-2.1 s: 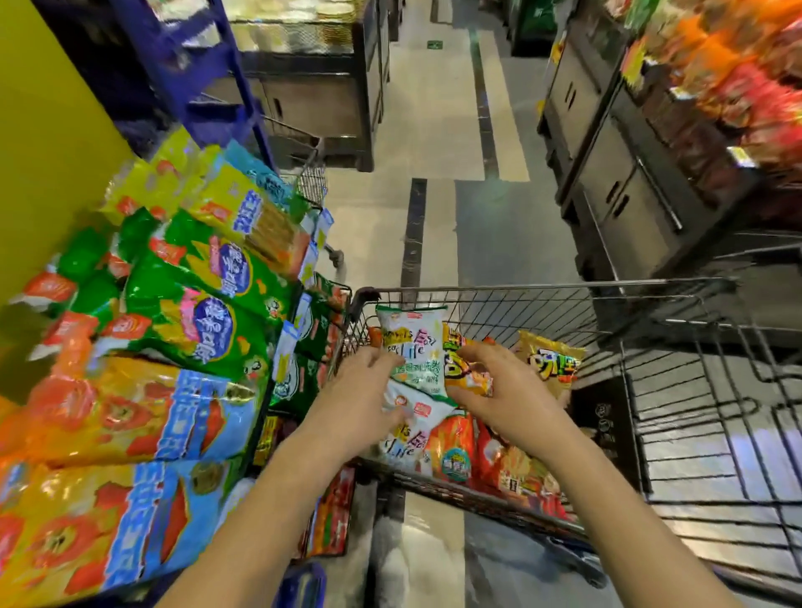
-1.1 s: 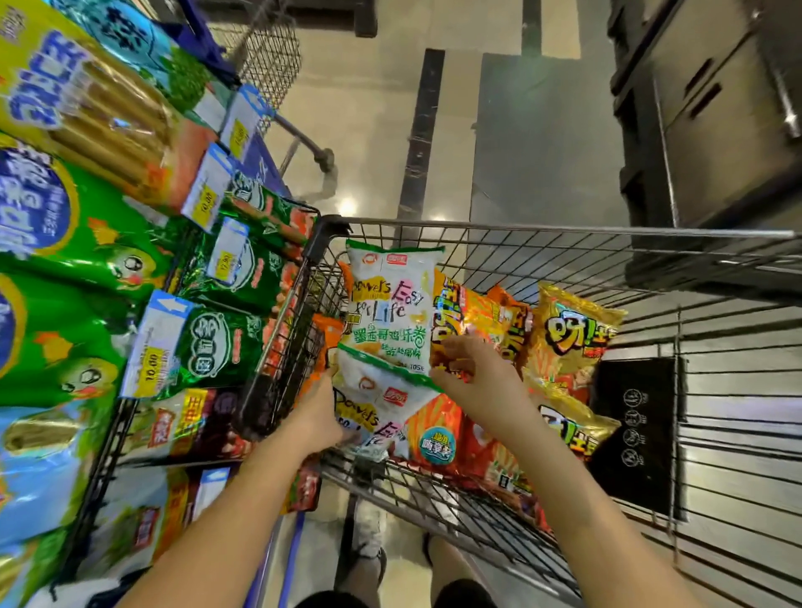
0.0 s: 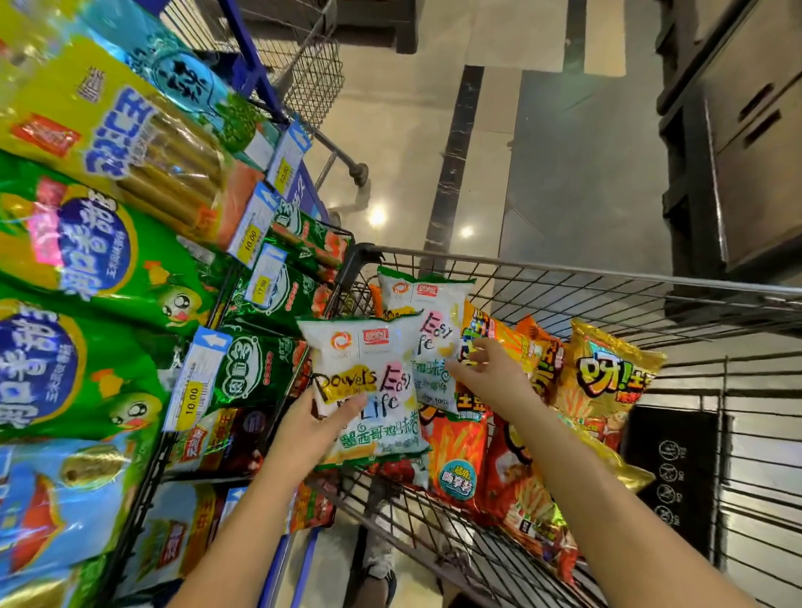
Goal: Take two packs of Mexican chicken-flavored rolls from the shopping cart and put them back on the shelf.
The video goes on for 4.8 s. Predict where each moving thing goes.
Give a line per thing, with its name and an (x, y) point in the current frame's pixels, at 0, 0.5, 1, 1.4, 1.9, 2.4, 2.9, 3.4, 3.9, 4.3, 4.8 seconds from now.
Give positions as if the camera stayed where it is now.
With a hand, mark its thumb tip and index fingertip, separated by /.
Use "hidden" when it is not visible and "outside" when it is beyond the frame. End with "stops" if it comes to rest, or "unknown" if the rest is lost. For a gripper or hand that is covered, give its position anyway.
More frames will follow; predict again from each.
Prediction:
white and green chicken roll snack bag: (367, 389) (343, 376) (366, 367) (383, 376) (368, 392) (349, 443) outside hidden hidden hidden hidden
white and green chicken roll snack bag: (427, 333) (422, 331) (477, 355) (554, 372) (558, 400) (535, 382) (387, 467) outside hidden hidden hidden
left hand: (364, 395)/(355, 379) (347, 373)/(341, 365) (373, 368)/(359, 346) (401, 377)/(381, 337) (370, 387)/(376, 343) (331, 431)/(324, 376) outside unknown
right hand: (446, 358)/(472, 337) (409, 343)/(446, 333) (470, 365)/(503, 341) (562, 398)/(558, 378) (582, 415)/(566, 388) (569, 371)/(541, 355) (406, 462)/(395, 405) outside unknown

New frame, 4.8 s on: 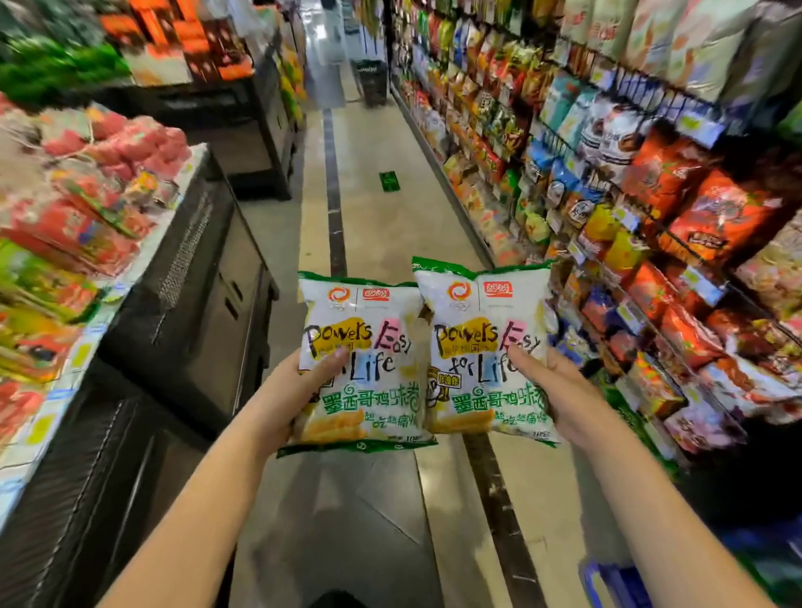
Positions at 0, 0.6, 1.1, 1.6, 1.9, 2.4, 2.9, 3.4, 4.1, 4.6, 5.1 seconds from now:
white and green chicken roll snack bag: (361, 364) (274, 227) (275, 177) (301, 127) (321, 100) (368, 62) (447, 24) outside outside outside outside
white and green chicken roll snack bag: (487, 350) (374, 225) (346, 173) (360, 126) (379, 107) (422, 73) (486, 35) outside outside outside outside
left hand: (344, 352)/(352, 346) (264, 210)/(276, 221) (267, 163)/(277, 173) (295, 118)/(301, 123) (315, 86)/(325, 106) (361, 48)/(377, 63) (438, 8)/(458, 19) outside outside outside outside
right hand: (508, 341)/(519, 320) (376, 214)/(382, 211) (345, 158)/(354, 163) (367, 118)/(365, 111) (384, 99)/(386, 92) (416, 57)/(433, 61) (480, 14)/(497, 21) outside outside outside outside

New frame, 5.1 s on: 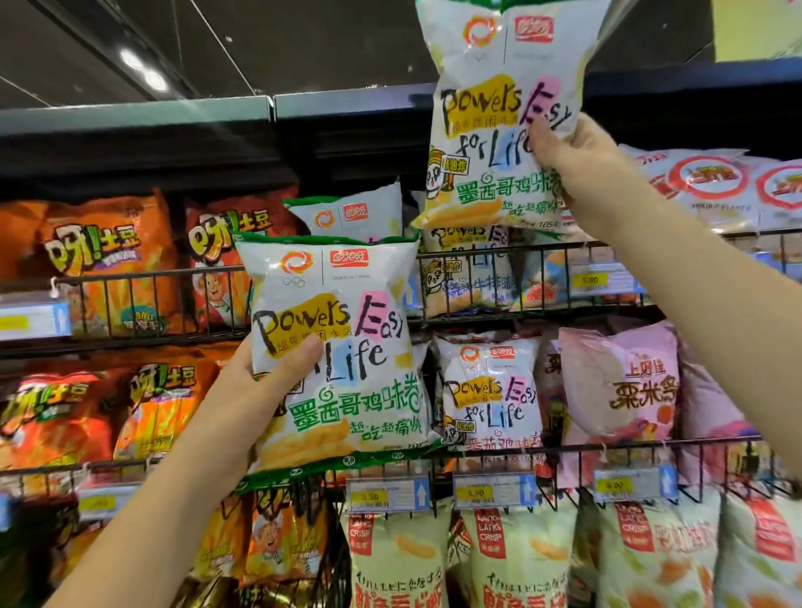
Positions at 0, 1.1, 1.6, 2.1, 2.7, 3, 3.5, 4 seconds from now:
white and green chicken roll snack bag: (336, 355) (353, 369) (382, 323) (360, 133) (352, 169) (364, 195) (366, 227) (363, 242)
white and green chicken roll snack bag: (504, 115) (486, 235) (488, 227) (476, 226) stops
left hand: (317, 343)/(311, 316) (341, 356)/(334, 329) (369, 311)/(357, 286) (351, 124)/(327, 117) (332, 183)/(325, 160) (349, 198)/(329, 180) (351, 229)/(318, 196) (353, 244)/(323, 216)
right hand: (525, 127)/(523, 128) (501, 232)/(523, 236) (510, 236)/(539, 226) (397, 135)/(411, 141) (380, 189)/(394, 174) (389, 199)/(415, 184) (387, 229)/(426, 202) (389, 239)/(400, 252)

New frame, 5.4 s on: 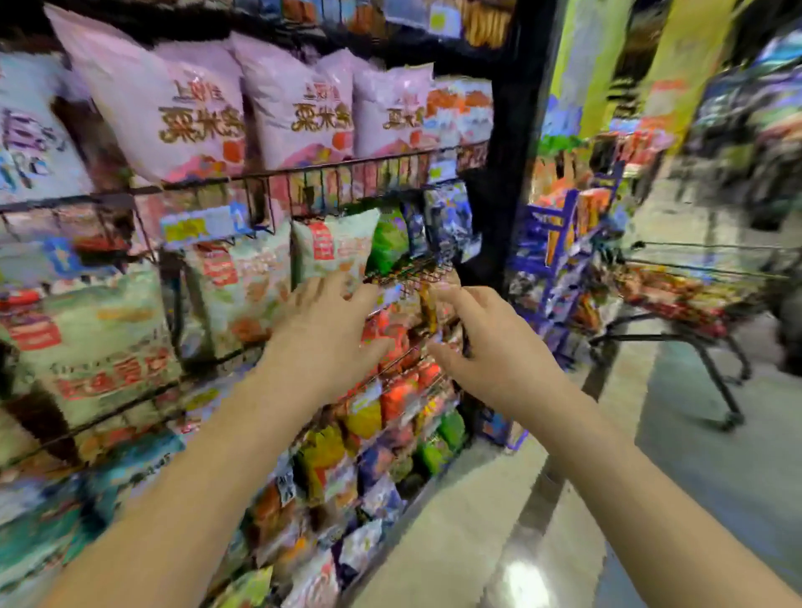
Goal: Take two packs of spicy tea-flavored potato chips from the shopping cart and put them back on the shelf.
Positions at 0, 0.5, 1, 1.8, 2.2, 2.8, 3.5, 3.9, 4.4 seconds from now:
left hand: (396, 337)/(378, 288) (695, 342)/(679, 304) (770, 320)/(762, 290) (721, 254)/(722, 240) (738, 246)/(736, 235) (733, 238)/(732, 230) (718, 237)/(717, 234) (723, 252)/(719, 250) (719, 272)/(711, 273)
right hand: (430, 340)/(441, 290) (719, 355)/(726, 319) outside (748, 255)/(759, 245) (762, 247)/(770, 237) (750, 241)/(757, 234) (736, 244)/(743, 243) (742, 254)/(746, 254) (740, 264)/(744, 266)

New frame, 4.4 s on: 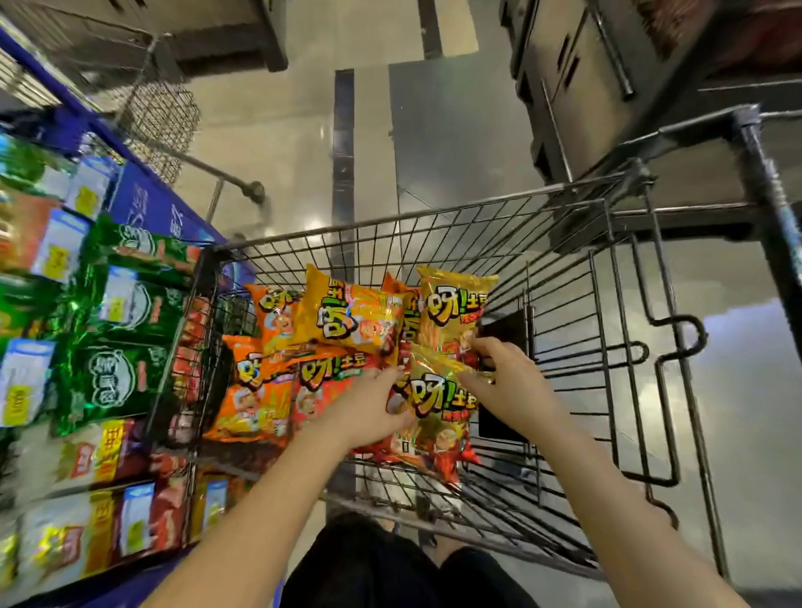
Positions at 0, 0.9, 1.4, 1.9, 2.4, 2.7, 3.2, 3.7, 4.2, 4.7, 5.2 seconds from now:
gold and red potato chip bag: (434, 407) (431, 405) (389, 375) (358, 361) (348, 356) (338, 350) (286, 334) (240, 364) (205, 580) outside hidden
gold and red potato chip bag: (451, 315) (451, 315) (453, 317) (452, 321) (443, 325) (449, 333) (424, 327) (397, 322) (344, 414) outside outside
left hand: (416, 419)/(403, 373) (440, 420)/(410, 398) (401, 366)/(360, 353) (362, 348)/(340, 343) (351, 342)/(331, 338) (346, 332)/(309, 329) (265, 308)/(237, 298) (205, 343)/(195, 324) outside/(148, 569) outside unknown
right hand: (457, 370)/(470, 335) (461, 366)/(472, 342) (461, 325)/(479, 316) (442, 316)/(468, 313) (427, 320)/(462, 320) (437, 319)/(454, 311) (403, 310)/(430, 297) (374, 318)/(390, 295) (306, 440)/(322, 359) outside unknown

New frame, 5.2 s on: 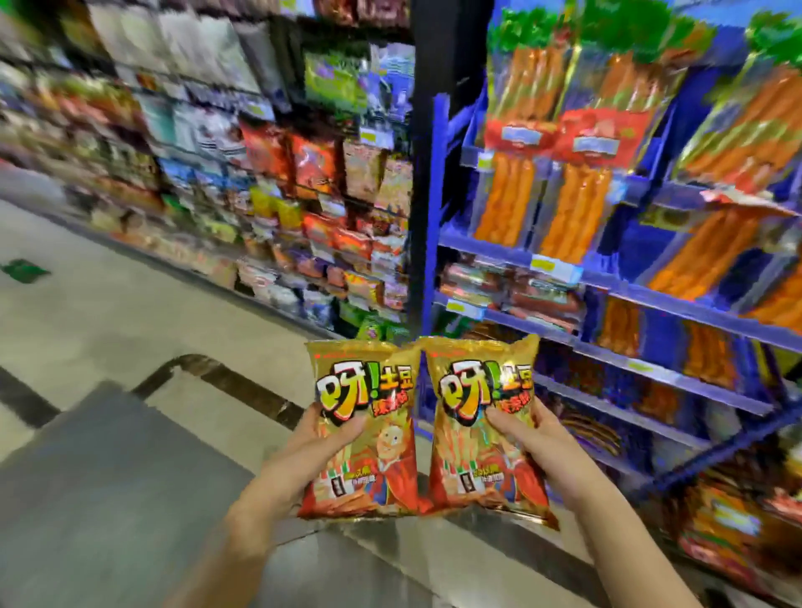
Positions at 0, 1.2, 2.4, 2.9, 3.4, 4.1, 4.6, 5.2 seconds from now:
gold and red potato chip bag: (362, 429) (7, 323) outside outside outside (30, 98) (59, 102) (63, 104)
gold and red potato chip bag: (484, 426) (101, 267) outside outside (20, 121) (67, 104) (88, 104) (106, 89)
left hand: (369, 425)/(352, 391) outside outside outside outside (20, 92)/(37, 99) (49, 98)/(67, 105) (59, 108)/(60, 104)
right hand: (486, 416)/(487, 397) (89, 250)/(108, 260) outside outside (8, 114)/(38, 120) (54, 99)/(82, 106) (78, 105)/(99, 106) (93, 95)/(114, 99)

